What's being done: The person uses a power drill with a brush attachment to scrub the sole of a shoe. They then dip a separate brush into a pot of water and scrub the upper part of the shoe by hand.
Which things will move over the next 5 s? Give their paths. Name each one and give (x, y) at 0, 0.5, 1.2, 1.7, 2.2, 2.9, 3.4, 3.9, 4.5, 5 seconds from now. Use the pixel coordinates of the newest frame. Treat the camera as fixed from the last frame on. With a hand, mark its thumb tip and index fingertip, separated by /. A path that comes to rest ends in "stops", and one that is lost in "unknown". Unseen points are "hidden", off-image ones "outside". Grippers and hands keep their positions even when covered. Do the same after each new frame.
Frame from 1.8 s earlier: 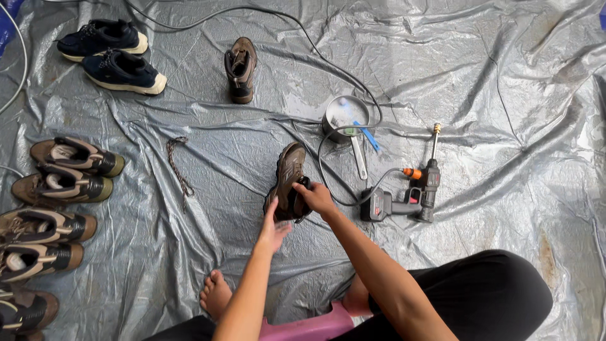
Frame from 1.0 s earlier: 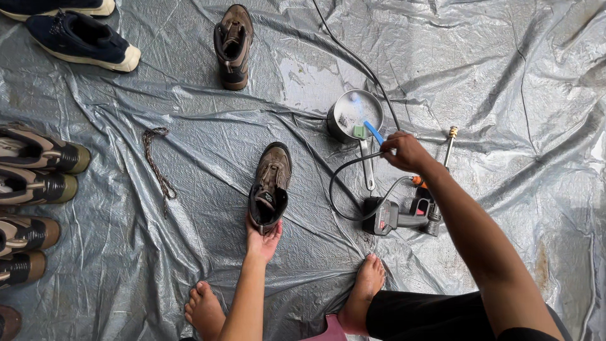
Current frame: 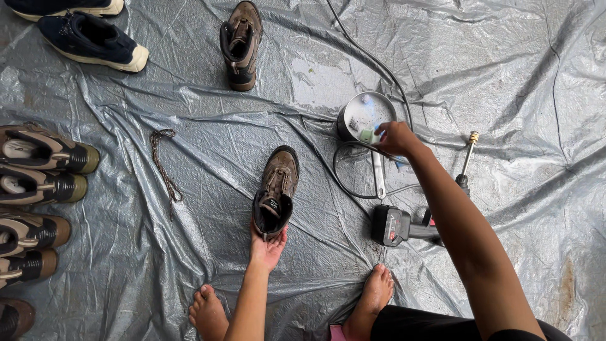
brown hiking boot: (276, 191) (271, 195) (271, 194) (274, 196) (270, 193) (269, 196) (264, 218) (269, 224) (267, 232) (275, 225)
green scrub brush: (365, 135) (365, 135) (365, 135) (365, 135) (355, 154) (337, 183) (306, 217) (266, 251) (286, 228) (314, 213)
dark grey hose: (386, 152) (375, 145) (373, 92) (369, 89) stops
left hand: (249, 217)/(276, 225) (247, 221)/(276, 227) (252, 224)/(280, 229) (200, 289)/(194, 296) (247, 218)/(278, 226) (251, 220)/(276, 225) (287, 250)/(247, 228) (251, 233)/(257, 230) (242, 238)/(251, 237) (250, 224)/(250, 227)
right hand: (371, 143)/(373, 136) (364, 133)/(371, 141) (366, 107)/(373, 103) (357, 107)/(358, 109) (357, 134)/(363, 138) (347, 204)/(345, 203) (313, 219)/(313, 225) (268, 262)/(267, 240) (289, 247)/(288, 236) (307, 229)/(310, 218)

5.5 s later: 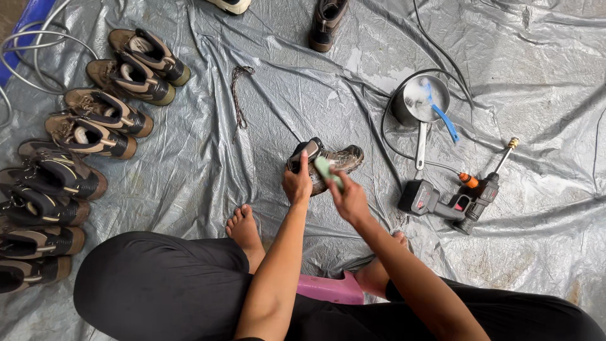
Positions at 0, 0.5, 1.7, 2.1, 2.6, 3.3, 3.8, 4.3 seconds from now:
green scrub brush: (328, 172) (323, 175) (338, 162) (336, 162) (367, 154) (339, 160) (372, 146) (342, 154)
right hand: (329, 180)/(330, 174) (329, 186)/(329, 178) (335, 180)/(338, 170) (338, 177)/(341, 169) (358, 162)/(359, 155) (336, 177)/(336, 168) (362, 158)/(365, 152) (342, 166)/(345, 158)

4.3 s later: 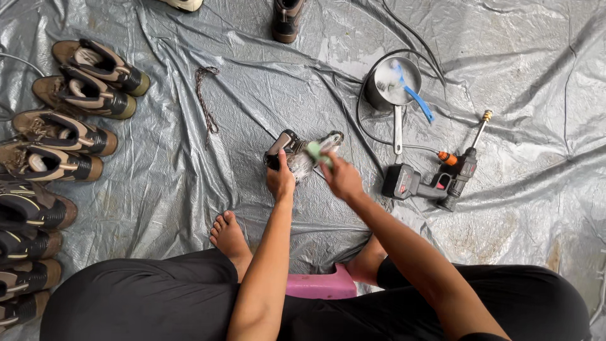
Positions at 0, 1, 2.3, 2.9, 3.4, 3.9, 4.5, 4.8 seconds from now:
brown hiking boot: (300, 158) (309, 161) (312, 149) (310, 152) (310, 157) (307, 156) (307, 155) (312, 150)
green scrub brush: (319, 153) (351, 146) (339, 140) (325, 160) (355, 144) (323, 152) (341, 141) (309, 169)
left hand: (282, 146)/(278, 158) (284, 156)/(284, 167) (304, 155)/(289, 157) (299, 162)/(283, 164) (295, 163)/(283, 164) (296, 164)/(284, 166) (295, 167)/(286, 170) (295, 162)/(286, 165)
right hand: (321, 165)/(323, 156) (341, 153)/(343, 146) (337, 152)/(338, 145) (328, 171)/(327, 161) (346, 153)/(349, 147) (328, 166)/(327, 156) (336, 157)/(337, 149) (316, 178)/(315, 166)

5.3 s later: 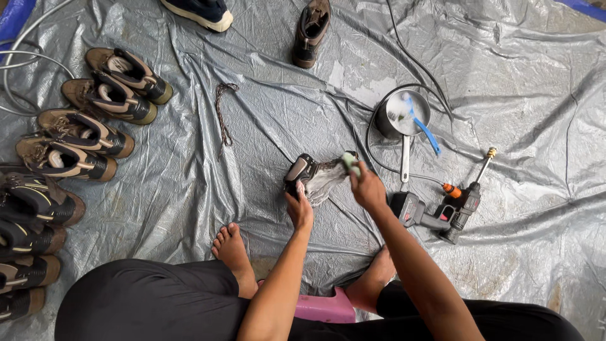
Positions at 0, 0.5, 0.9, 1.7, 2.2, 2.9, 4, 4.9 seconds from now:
brown hiking boot: (317, 177) (324, 174) (320, 179) (316, 182) (320, 179) (319, 178) (329, 165) (328, 172)
green scrub brush: (351, 164) (357, 165) (334, 178) (351, 174) (319, 190) (364, 168) (319, 186) (352, 176)
left hand: (299, 185)/(295, 190) (307, 174)/(297, 181) (307, 173)/(296, 182) (296, 179)/(291, 190) (300, 177)/(298, 186) (300, 174)/(303, 188) (310, 179)/(316, 183) (313, 164)/(306, 167)
right hand: (346, 177)/(348, 170) (351, 178)/(353, 171) (335, 187)/(335, 182) (348, 183)/(349, 178) (323, 199)/(324, 191) (354, 181)/(357, 176) (319, 201)/(321, 191) (342, 187)/(342, 174)

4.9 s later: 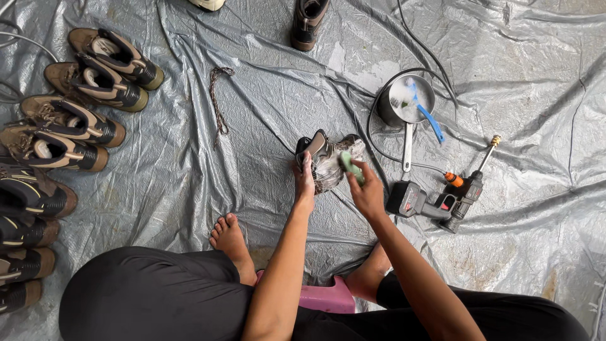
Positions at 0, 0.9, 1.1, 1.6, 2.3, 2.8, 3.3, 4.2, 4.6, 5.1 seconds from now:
brown hiking boot: (326, 161) (334, 153) (331, 155) (328, 164) (328, 155) (322, 157) (323, 155) (320, 154) (318, 155) (313, 158)
green scrub brush: (351, 166) (335, 179) (342, 176) (358, 178) (373, 148) (414, 100) (383, 110) (325, 174) (321, 180) (342, 160)
left hand: (310, 153)/(303, 155) (320, 146)/(315, 147) (313, 151)/(312, 153) (308, 150)/(309, 158) (308, 150)/(309, 159) (275, 176)/(273, 178) (301, 153)/(302, 158) (306, 151)/(304, 160) (301, 159)/(302, 165) (297, 163)/(296, 170)
right hand: (341, 177)/(341, 163) (332, 189)/(332, 180) (340, 182)/(341, 174) (354, 180)/(352, 166) (371, 158)/(370, 150) (413, 103)/(417, 95) (383, 116)/(383, 111) (329, 181)/(325, 167) (325, 195)/(322, 180) (337, 176)/(337, 165)

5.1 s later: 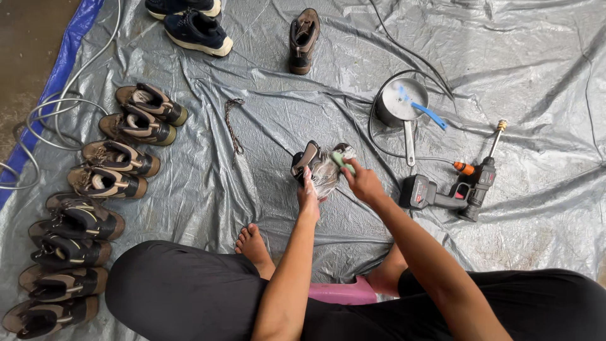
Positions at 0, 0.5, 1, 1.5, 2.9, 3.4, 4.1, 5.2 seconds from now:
green scrub brush: (343, 162) (325, 176) (322, 186) (329, 172) (312, 197) (336, 172) (335, 171) (336, 166)
left hand: (306, 173)/(308, 182) (303, 168)/(308, 178) (300, 174)/(307, 183) (298, 178)/(308, 186) (302, 180)/(312, 189) stops
right hand: (340, 177)/(339, 168) (328, 189)/(327, 179) (324, 197)/(323, 188) (325, 182)/(328, 176) (320, 203)/(322, 194) (334, 184)/(337, 176) (332, 185)/(335, 176) (333, 179)/(338, 170)

